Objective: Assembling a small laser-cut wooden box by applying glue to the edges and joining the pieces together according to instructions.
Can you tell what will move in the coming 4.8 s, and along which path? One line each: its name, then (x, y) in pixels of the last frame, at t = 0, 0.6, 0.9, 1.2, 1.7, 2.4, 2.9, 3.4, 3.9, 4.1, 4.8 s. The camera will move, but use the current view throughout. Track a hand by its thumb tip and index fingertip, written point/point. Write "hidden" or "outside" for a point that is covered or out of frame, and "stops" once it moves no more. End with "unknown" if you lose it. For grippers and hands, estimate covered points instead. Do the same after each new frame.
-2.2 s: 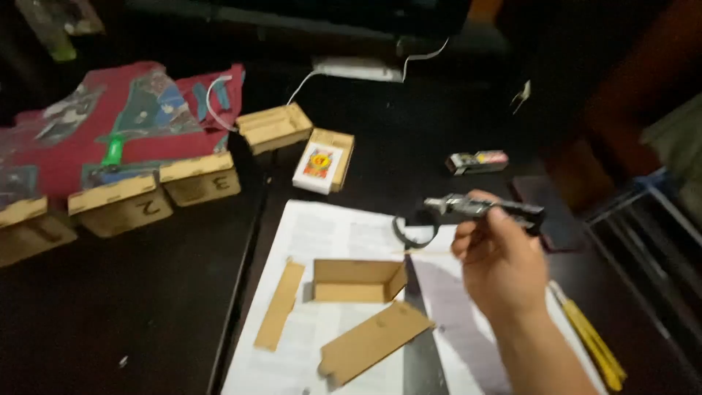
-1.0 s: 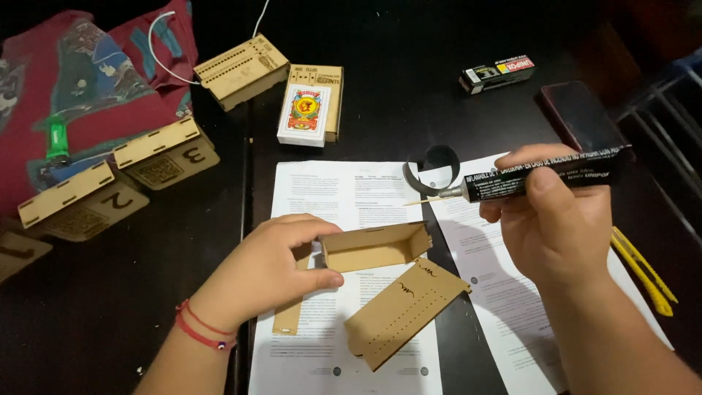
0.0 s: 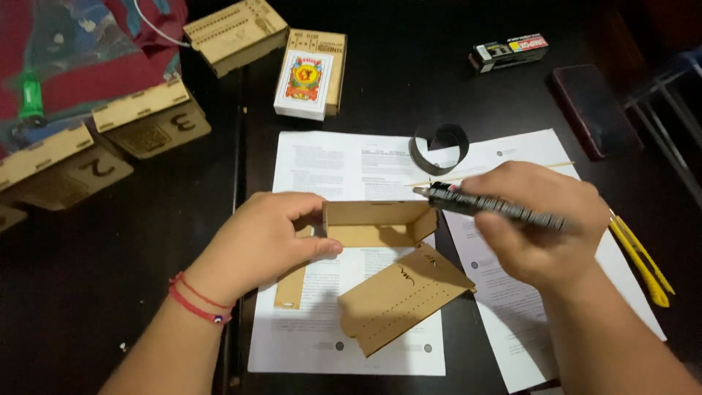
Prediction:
black and red glue tube: (494, 206) (399, 285) (370, 271) (364, 267) (365, 268) (377, 268) (396, 268) (399, 268) (415, 267) (397, 265) (381, 267)
right hand: (480, 211)/(471, 184) (399, 284)/(377, 278) (376, 271)/(348, 268) (375, 274)/(345, 264) (374, 273)/(347, 264) (392, 276)/(362, 263) (413, 275)/(383, 263) (409, 274)/(384, 262) (432, 270)/(398, 258) (416, 274)/(383, 260) (396, 274)/(365, 261)

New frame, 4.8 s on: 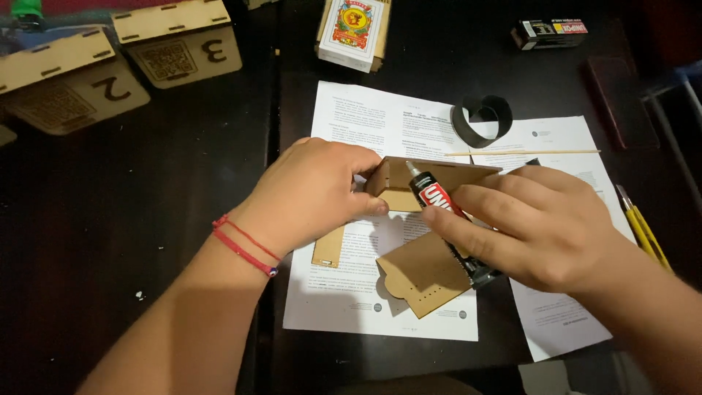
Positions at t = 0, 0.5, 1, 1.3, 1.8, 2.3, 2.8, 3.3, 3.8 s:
black and red glue tube: (449, 219) (434, 217) (511, 164) (478, 162) (471, 152) (479, 162) (469, 162) (505, 157) (494, 175)
right hand: (465, 227)/(432, 212) (453, 225)/(419, 209) (487, 171)/(490, 143) (461, 166)/(457, 144) (451, 156)/(448, 140) (457, 162)/(454, 146) (449, 164)/(448, 145) (490, 153)/(479, 141) (488, 172)/(466, 164)

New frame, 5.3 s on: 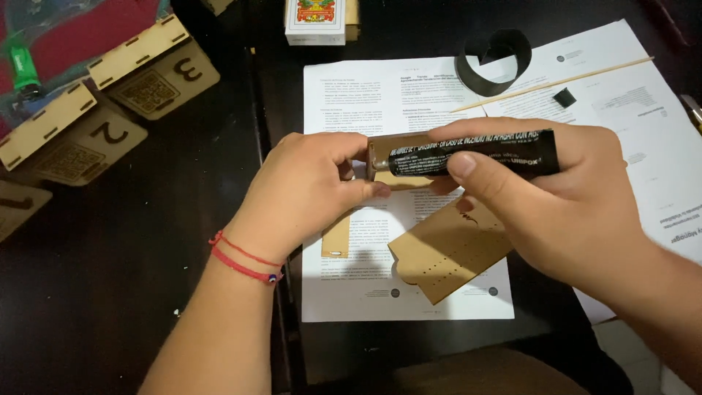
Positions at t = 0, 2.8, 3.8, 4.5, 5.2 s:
black and red glue tube: (466, 156) hidden (474, 202) (431, 208) (429, 205)
partly assembled open wooden box: (414, 172) (436, 162) stops
right hand: (459, 153)/(438, 143) outside/(699, 9) (499, 218)/(459, 201) (451, 219)/(416, 202) (451, 205)/(408, 194)

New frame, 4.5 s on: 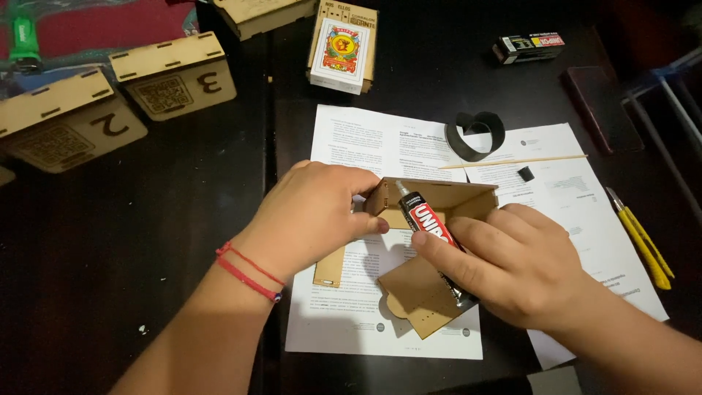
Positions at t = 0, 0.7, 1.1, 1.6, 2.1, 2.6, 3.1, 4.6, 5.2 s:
black and red glue tube: (434, 241) (435, 238) (455, 237) (439, 236) (499, 257) (489, 247) (488, 247) (496, 248) (497, 248)
right hand: (450, 253)/(423, 235) (453, 241)/(420, 226) (461, 252)/(442, 228) (462, 243)/(425, 231) (538, 267)/(490, 248) (521, 263)/(478, 239) (519, 257)/(480, 238) (523, 261)/(485, 240) (525, 258)/(486, 238)

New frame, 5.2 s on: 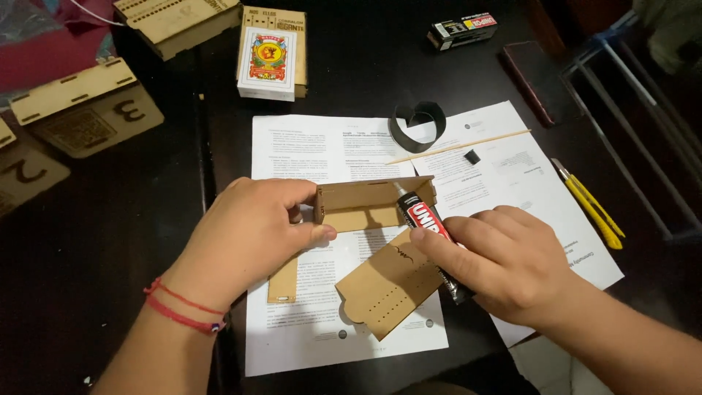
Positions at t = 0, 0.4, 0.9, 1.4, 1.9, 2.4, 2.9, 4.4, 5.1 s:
black and red glue tube: (432, 239) (453, 234) (451, 237) (442, 237) (428, 239) (444, 235) (497, 246) (537, 155) (506, 155)
right hand: (460, 246)/(421, 231) (486, 238)/(444, 226) (471, 246)/(440, 228) (471, 254)/(430, 228) (463, 249)/(417, 231) (474, 244)/(431, 227) (499, 255)/(490, 235) (538, 147)/(516, 142) (509, 148)/(486, 147)

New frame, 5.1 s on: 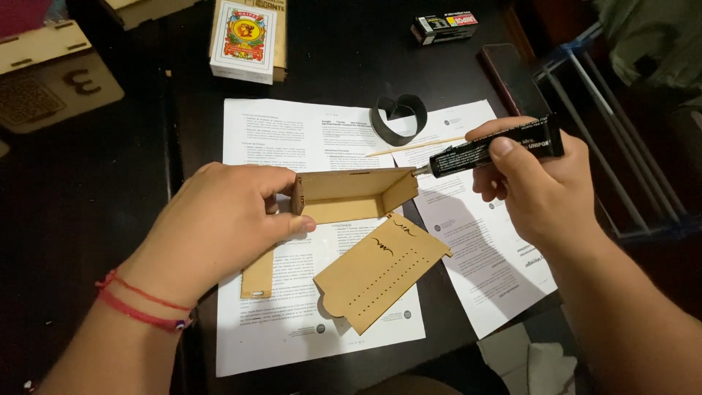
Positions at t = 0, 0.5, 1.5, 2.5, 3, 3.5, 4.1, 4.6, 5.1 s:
black and red glue tube: (490, 148) (488, 146) (491, 145) (540, 103) (526, 111) (534, 156) (574, 117) (503, 199) (500, 195)
right hand: (494, 140)/(471, 139) (493, 137)/(470, 138) (497, 138)/(470, 137) (539, 104)/(510, 87) (528, 122)/(502, 107) (562, 149)/(526, 143) (584, 130)/(570, 96) (507, 198)/(493, 175) (504, 190)/(487, 172)

